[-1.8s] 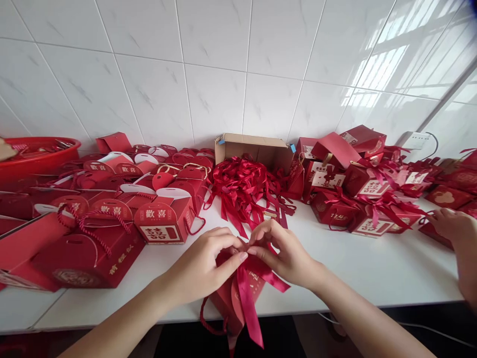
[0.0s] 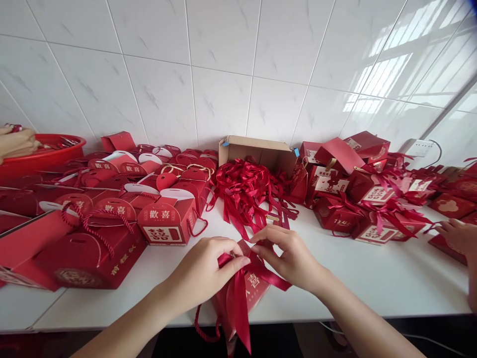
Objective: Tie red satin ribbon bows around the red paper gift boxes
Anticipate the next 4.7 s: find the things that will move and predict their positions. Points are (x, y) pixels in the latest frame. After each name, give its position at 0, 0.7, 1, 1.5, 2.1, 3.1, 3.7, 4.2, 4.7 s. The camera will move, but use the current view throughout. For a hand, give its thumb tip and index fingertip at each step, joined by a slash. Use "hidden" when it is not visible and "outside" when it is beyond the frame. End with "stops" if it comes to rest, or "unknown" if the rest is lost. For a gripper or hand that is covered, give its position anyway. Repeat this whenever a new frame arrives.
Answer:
red gift box with double-happiness label: (238, 293) (238, 289) (235, 293) (233, 290) (233, 292) (299, 226) (350, 191) stops
red satin ribbon bow: (244, 265) (243, 269) (238, 269) (239, 269) (239, 263) (321, 201) (371, 179) stops
small red gift box with round gold emblem: (95, 255) (95, 255) (95, 255) (95, 255) (95, 255) (95, 255) (95, 255) (95, 255) (76, 275)
left hand: (248, 258)/(243, 270) (234, 273)/(230, 262) (231, 264)/(229, 265) (234, 257)/(230, 264) (233, 251)/(220, 254) (199, 255)/(198, 251) unknown
right hand: (255, 248)/(251, 247) (265, 244)/(256, 241) (241, 266)/(238, 265) (239, 269)/(238, 269) (243, 273)/(243, 277) (312, 212)/(309, 213) (405, 204)/(402, 193) (342, 276)/(337, 269) (344, 283)/(337, 275)

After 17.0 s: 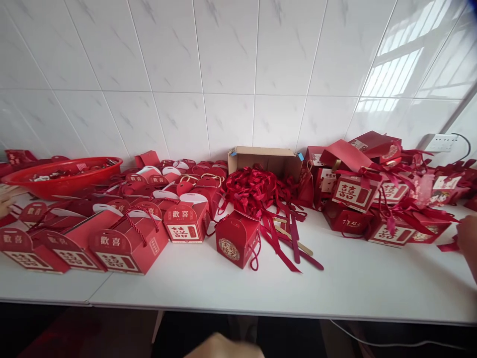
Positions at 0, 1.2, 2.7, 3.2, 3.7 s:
small red gift box with round gold emblem: (238, 239) (238, 239) (238, 239) (248, 228) (247, 226)
red satin ribbon strip: hidden hidden hidden (277, 240) (327, 188)

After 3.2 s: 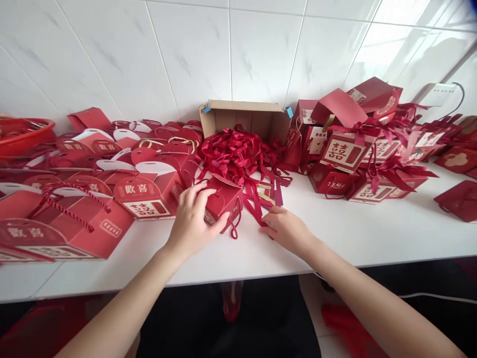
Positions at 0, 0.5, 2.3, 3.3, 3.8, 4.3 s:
small red gift box with round gold emblem: (223, 202) (222, 200) (228, 188) (232, 201) stops
red satin ribbon strip: (257, 211) (318, 149) (236, 165) (259, 191) (258, 191) (254, 187)
left hand: (225, 213)/(217, 192) (218, 211)/(217, 191) (227, 171)/(229, 161) (227, 191)/(230, 189) (228, 181)/(227, 190) (229, 179)/(228, 191)
right hand: (265, 225)/(265, 227) (344, 104)/(309, 119) (234, 150)/(245, 165) (244, 180)/(258, 178) (243, 178)/(254, 184) (241, 171)/(247, 180)

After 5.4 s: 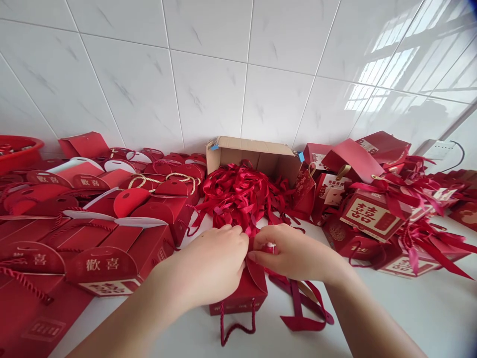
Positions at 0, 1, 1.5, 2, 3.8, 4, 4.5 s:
small red gift box with round gold emblem: (240, 283) (241, 275) (239, 268) (241, 271) (240, 273) (240, 273) (243, 284)
red satin ribbon strip: (279, 276) (270, 250) (266, 238) (264, 253) (219, 240) (217, 239) (222, 241)
left hand: (238, 254)/(239, 266) (225, 262)/(218, 266) (217, 234)/(211, 243) (220, 236)/(219, 239) unknown

